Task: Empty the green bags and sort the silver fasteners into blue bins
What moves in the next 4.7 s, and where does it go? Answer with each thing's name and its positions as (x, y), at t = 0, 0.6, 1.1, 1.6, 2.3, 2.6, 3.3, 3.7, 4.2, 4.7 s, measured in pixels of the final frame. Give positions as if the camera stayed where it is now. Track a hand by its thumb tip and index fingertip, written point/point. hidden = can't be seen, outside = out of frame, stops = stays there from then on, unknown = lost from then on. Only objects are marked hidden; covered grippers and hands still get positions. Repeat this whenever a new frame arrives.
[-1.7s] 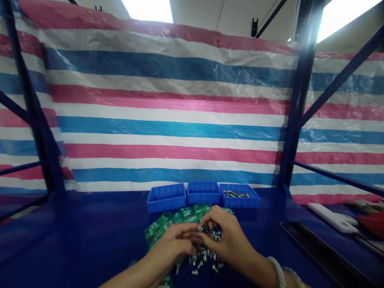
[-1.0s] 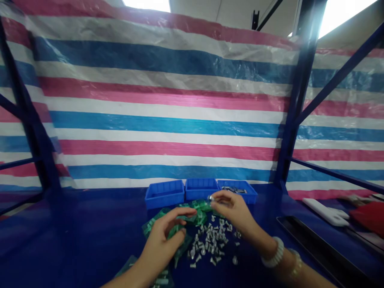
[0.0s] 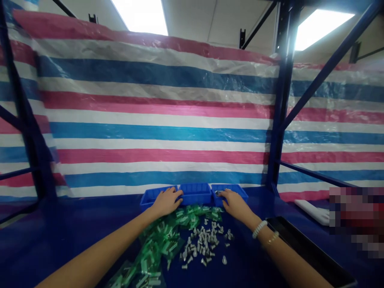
pile of green plastic bags: (163, 239) (163, 239) (163, 239) (163, 239) (181, 229) (187, 228) (178, 222) stops
pile of silver fasteners: (204, 242) (204, 242) (204, 242) (204, 242) (197, 251) (199, 245) (204, 240) stops
silver fastener: hidden hidden hidden hidden hidden hidden (223, 255) (195, 220) (195, 226) (197, 206)
right hand: (225, 201)/(218, 197) (225, 199)/(218, 197) (225, 194)/(218, 190) (221, 276)/(217, 230) (202, 268)/(196, 240) (206, 244)/(204, 235) (231, 253)/(223, 260) (200, 222)/(199, 220) (197, 221)/(199, 231) (206, 205)/(203, 218)

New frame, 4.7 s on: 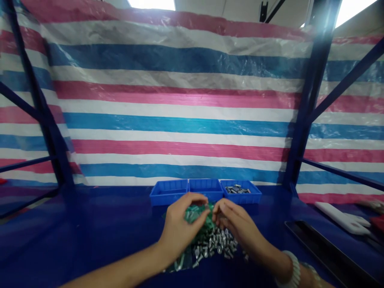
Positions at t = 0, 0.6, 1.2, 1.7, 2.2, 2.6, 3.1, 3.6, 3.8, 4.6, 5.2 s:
silver fastener: hidden hidden hidden (212, 238) (206, 228) hidden hidden hidden hidden hidden hidden
silver fastener: hidden hidden hidden hidden hidden hidden (240, 236) (216, 222) (219, 219) (212, 232) (208, 186)
left hand: (206, 208)/(206, 202) (208, 220)/(215, 221) (206, 233)/(208, 235) (212, 251)/(213, 238) (205, 227)/(208, 225) (206, 184)/(211, 174) (206, 231)/(214, 228) (215, 242)/(212, 234) (216, 245)/(213, 236) (209, 230)/(212, 228) (207, 191)/(210, 186)
right hand: (218, 204)/(214, 216) (238, 237)/(230, 238) (242, 237)/(237, 239) (213, 241)/(215, 242) (212, 222)/(211, 245) (231, 230)/(232, 227) (246, 239)/(240, 238) (217, 225)/(214, 217) (217, 223)/(216, 220) (216, 235)/(214, 236) (221, 212)/(218, 214)

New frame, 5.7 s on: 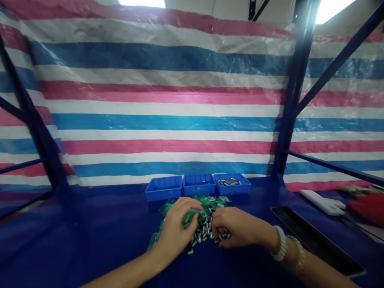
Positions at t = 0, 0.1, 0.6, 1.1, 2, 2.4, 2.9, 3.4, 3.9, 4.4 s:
silver fastener: hidden hidden (208, 232) (208, 230) (202, 220) (203, 180) hidden hidden hidden hidden
silver fastener: hidden hidden hidden hidden hidden hidden hidden (206, 228) (203, 221) (202, 219)
left hand: (195, 211)/(203, 211) (194, 215)/(202, 216) (198, 231)/(208, 230) (207, 237)/(208, 229) (205, 226)/(204, 220) (202, 185)/(204, 181) (196, 218)/(203, 212) (209, 234)/(206, 229) (205, 217)/(206, 228) (200, 224)/(200, 223)
right hand: (222, 246)/(217, 241) (220, 245)/(217, 243) (219, 243)/(213, 243) (216, 232)/(209, 231) (203, 219)/(205, 228) (208, 209)/(206, 215) (221, 250)/(221, 239) (213, 230)/(207, 229) (206, 222)/(209, 223) (199, 221)/(199, 231)

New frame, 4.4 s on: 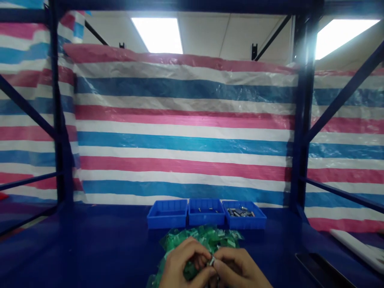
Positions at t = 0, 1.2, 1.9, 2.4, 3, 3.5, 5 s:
left hand: (210, 269)/(210, 268) (197, 271)/(209, 264) outside/(218, 275) (210, 276)/(210, 274) (203, 208)/(207, 200) (194, 247)/(205, 244) (212, 209)/(215, 201)
right hand: (209, 265)/(209, 279) (232, 269)/(226, 274) (215, 265)/(217, 273) (210, 270)/(205, 282) (217, 250)/(216, 258) (227, 283)/outside (220, 247)/(217, 258)

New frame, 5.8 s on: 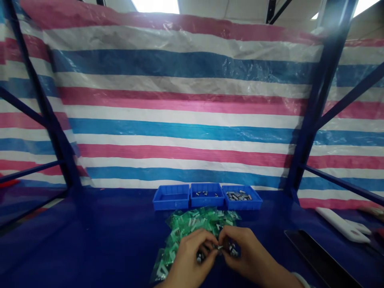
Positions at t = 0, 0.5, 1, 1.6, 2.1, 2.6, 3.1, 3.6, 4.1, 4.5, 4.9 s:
silver fastener: (219, 248) (217, 239) (216, 237) hidden hidden hidden hidden hidden hidden hidden hidden
silver fastener: hidden hidden hidden hidden hidden (220, 239) (215, 242) (215, 204) hidden hidden hidden
left hand: (213, 252)/(220, 250) (216, 242)/(215, 238) (214, 234)/(219, 233) (204, 215)/(212, 214) (200, 229)/(211, 231) (213, 249)/(220, 241) (218, 249)/(215, 238) (214, 209)/(219, 208) (212, 209)/(219, 210) (208, 226)/(217, 229) (208, 228)/(217, 231)
right hand: (228, 252)/(221, 251) (218, 240)/(219, 244) (216, 237)/(215, 255) (231, 230)/(224, 234) (230, 249)/(228, 253) (226, 241)/(219, 240) (217, 240)/(220, 244) (221, 223)/(216, 224) (234, 216)/(229, 215) (230, 220)/(227, 220) (234, 217)/(229, 220)

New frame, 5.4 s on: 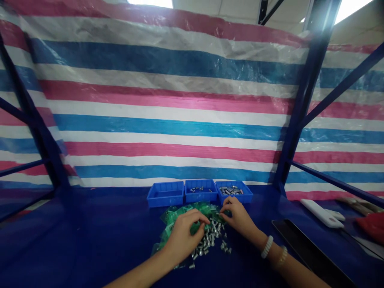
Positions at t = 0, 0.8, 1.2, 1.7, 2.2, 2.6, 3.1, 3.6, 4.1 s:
silver fastener: hidden (212, 225) (209, 223) (208, 198) hidden hidden hidden hidden hidden
left hand: (201, 224)/(210, 227) (213, 227)/(209, 226) (208, 222)/(209, 225) (207, 199)/(209, 198) (195, 201)/(194, 190) (193, 201)/(190, 191) (192, 204)/(192, 192) (210, 243)/(209, 234) (207, 233)/(208, 232)
right hand: (221, 214)/(220, 215) (216, 230)/(212, 228) (211, 223)/(214, 236) (217, 212)/(215, 219) (221, 227)/(216, 231) (227, 242)/(217, 249) (220, 238)/(215, 243) (210, 232)/(211, 235) (207, 227)/(210, 239)

